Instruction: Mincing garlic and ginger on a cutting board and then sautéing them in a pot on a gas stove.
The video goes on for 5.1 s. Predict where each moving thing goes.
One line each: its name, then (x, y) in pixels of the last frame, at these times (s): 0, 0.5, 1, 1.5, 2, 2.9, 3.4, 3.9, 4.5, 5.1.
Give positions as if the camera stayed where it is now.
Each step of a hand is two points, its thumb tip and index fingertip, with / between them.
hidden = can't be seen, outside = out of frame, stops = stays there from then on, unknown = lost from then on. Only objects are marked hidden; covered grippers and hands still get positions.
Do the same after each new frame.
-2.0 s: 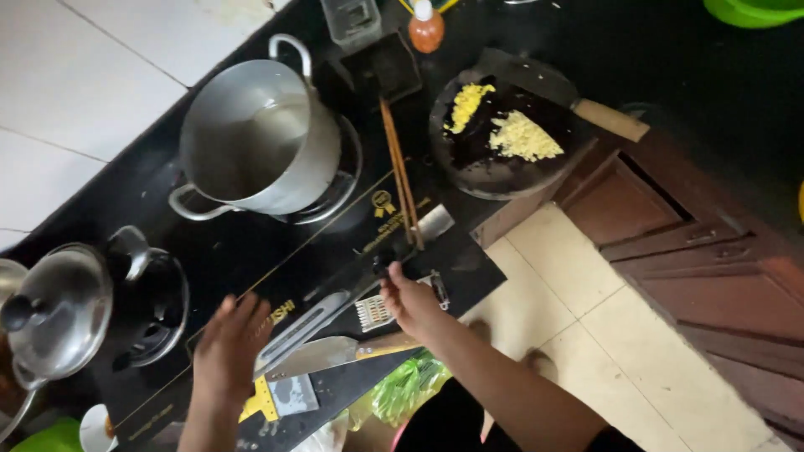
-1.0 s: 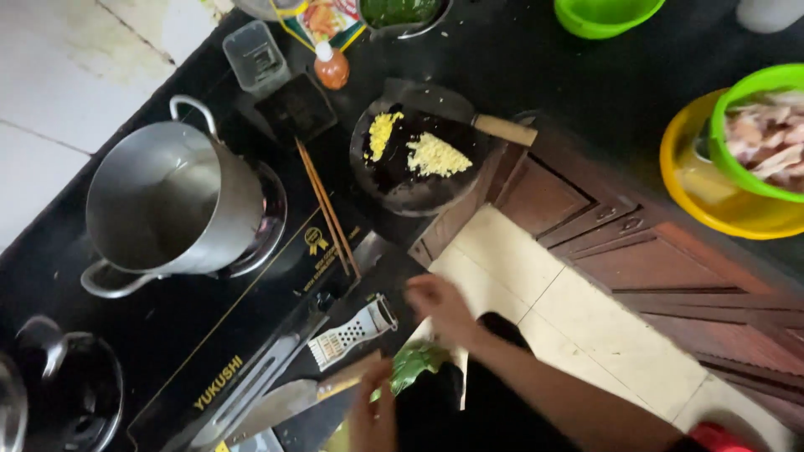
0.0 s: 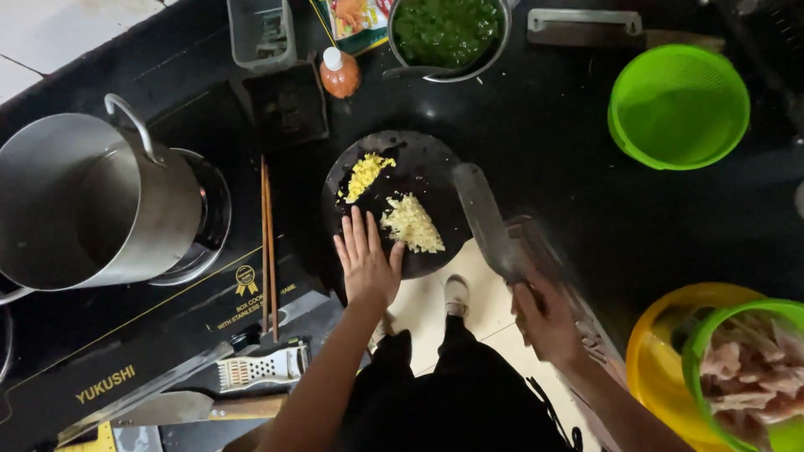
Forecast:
cleaver with wooden handle: (495, 241) (465, 255) (442, 258) (432, 266) (436, 264) (100, 215) (46, 224) (17, 239) (77, 227) (12, 270)
pile of minced garlic: (412, 223) (412, 223) (407, 221) (397, 219) (395, 209) outside outside stops
left hand: (405, 243)/(370, 214) (410, 239)/(369, 208) (423, 236)/(375, 205) (425, 235)/(374, 204) (422, 225)/(373, 195) outside outside (11, 239)/outside outside outside
right hand: (521, 287)/(515, 292) (488, 295)/(479, 291) (464, 293)/(456, 287) (453, 296)/(443, 288) (453, 292)/(444, 299) (104, 261)/(121, 230) (36, 270)/(67, 231) (18, 299)/(28, 247) (135, 341)/(135, 277) (68, 329)/(42, 293)

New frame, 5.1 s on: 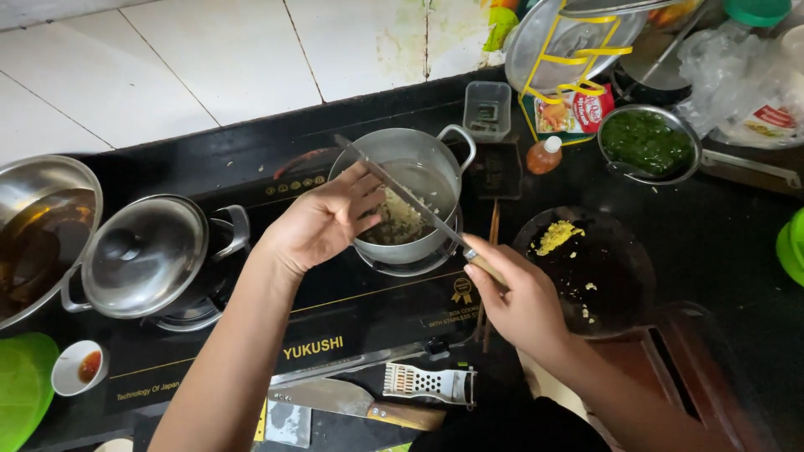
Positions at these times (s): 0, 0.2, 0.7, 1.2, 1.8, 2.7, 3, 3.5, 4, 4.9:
cleaver with wooden handle: (427, 216) (436, 202) (440, 207) (462, 215) (469, 210) (465, 212) (467, 209) (448, 216) (476, 234) (636, 293)
left hand: (351, 230)/(372, 156) (346, 219)/(361, 160) (341, 209)/(351, 163) (400, 219)/(444, 174) (362, 195)/(389, 148) (368, 207)/(395, 154) (373, 226)/(375, 159) (343, 223)/(355, 146) (349, 168)/(358, 142) (583, 330)/(565, 296)
right hand: (472, 268)/(465, 236) (479, 258)/(471, 227) (480, 256)/(475, 226) (514, 255)/(486, 239) (530, 259)/(503, 245) (508, 260)/(493, 228) (507, 277)/(504, 240) (489, 266)/(479, 238) (542, 285)/(520, 262) (687, 330)/(679, 324)

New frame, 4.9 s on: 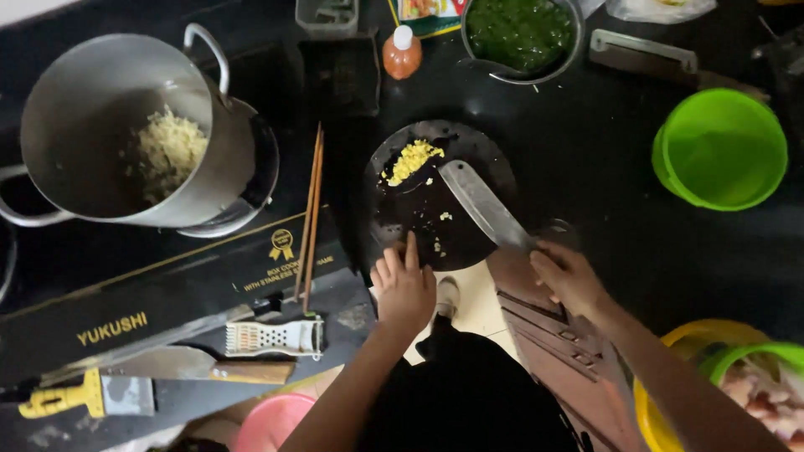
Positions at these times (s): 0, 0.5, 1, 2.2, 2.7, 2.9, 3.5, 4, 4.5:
cleaver with wooden handle: (496, 220) (507, 216) (502, 249) (472, 279) (434, 259) (281, 272) (108, 250) outside outside
left hand: (428, 271)/(410, 235) (447, 274)/(414, 246) (469, 267)/(423, 251) (446, 252)/(404, 232) (345, 276)/(349, 214) (235, 239)/(222, 176) (29, 214)/(33, 114) outside outside
right hand: (536, 258)/(537, 248) (557, 223)/(542, 214) (559, 266)/(550, 254) (507, 307)/(503, 295) (490, 287)/(475, 280) (382, 288)/(369, 292) (246, 303)/(257, 250) (119, 307)/(102, 272) (196, 254)/(153, 236)

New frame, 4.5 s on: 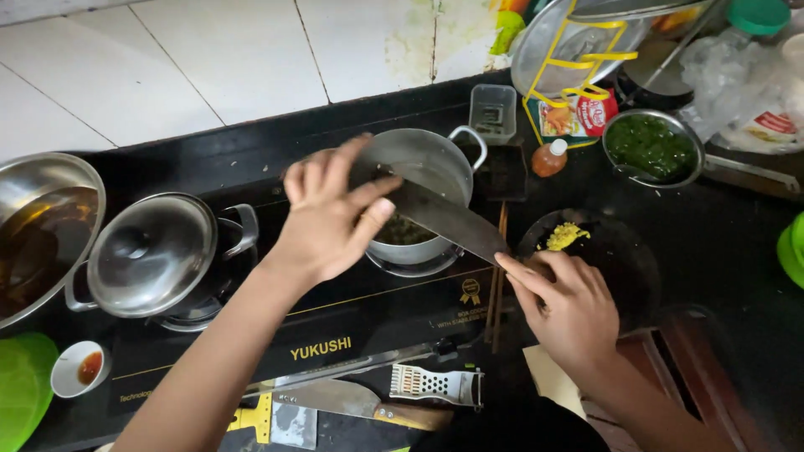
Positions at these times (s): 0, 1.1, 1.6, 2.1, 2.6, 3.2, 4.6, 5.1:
cleaver with wooden handle: (462, 229) (622, 275) (642, 296) stops
left hand: (385, 203)/(397, 183) (430, 307)/(431, 283) (557, 384)/(569, 367) unknown
right hand: (518, 276)/(501, 257) (609, 332)/(628, 302) outside/(683, 439) outside outside outside outside outside

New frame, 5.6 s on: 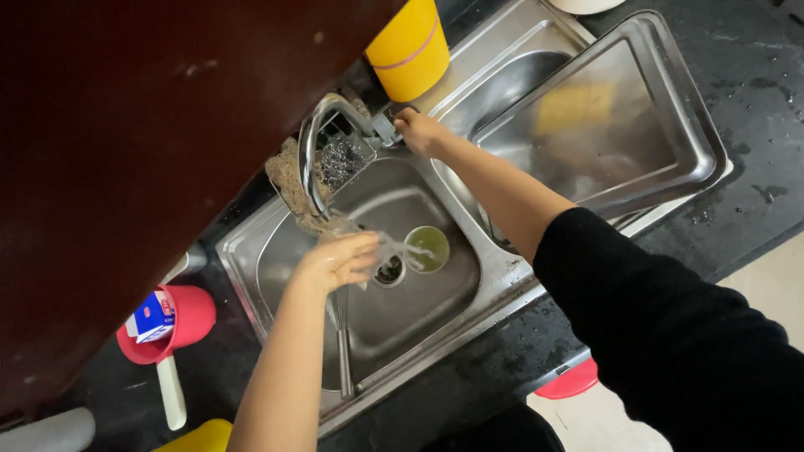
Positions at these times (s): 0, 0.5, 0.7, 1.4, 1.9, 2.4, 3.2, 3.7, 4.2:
left hand: (383, 234)/(372, 237) (372, 284)/(361, 292) (358, 328)/(359, 338) outside outside outside outside outside outside
right hand: (394, 120)/(395, 120) (423, 154)/(423, 150) (463, 244)/(460, 232) outside outside outside outside outside outside

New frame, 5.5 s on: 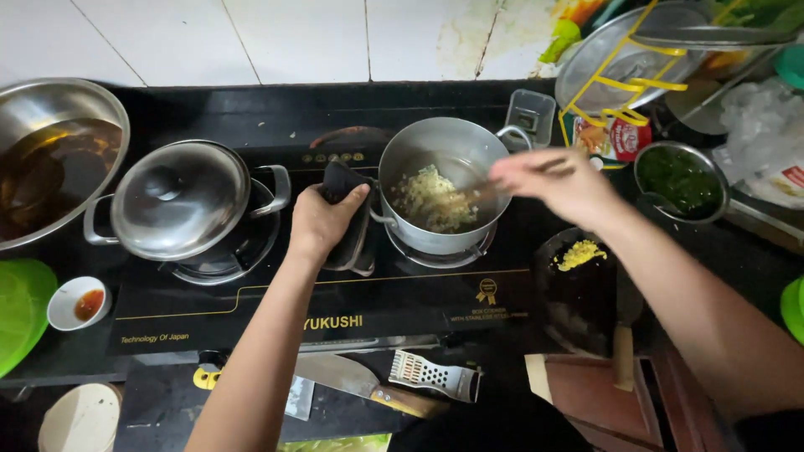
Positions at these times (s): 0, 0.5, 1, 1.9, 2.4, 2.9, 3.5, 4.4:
pair of wooden chopsticks: (502, 183) (480, 212) (480, 219) (507, 210) (493, 184) (491, 175) (484, 179) (480, 186)
left hand: (364, 188)/(338, 198) (369, 202)/(345, 207) (369, 197)/(346, 202) (373, 201)/(345, 203) (367, 196)/(348, 203) (364, 195)/(349, 206) stops
right hand: (507, 179)/(497, 162) (472, 207)/(458, 199) (481, 215)/(461, 205) (517, 213)/(502, 212) (507, 184)/(488, 184) (485, 186)/(461, 192) (482, 182)/(458, 190) (488, 189)/(463, 194)

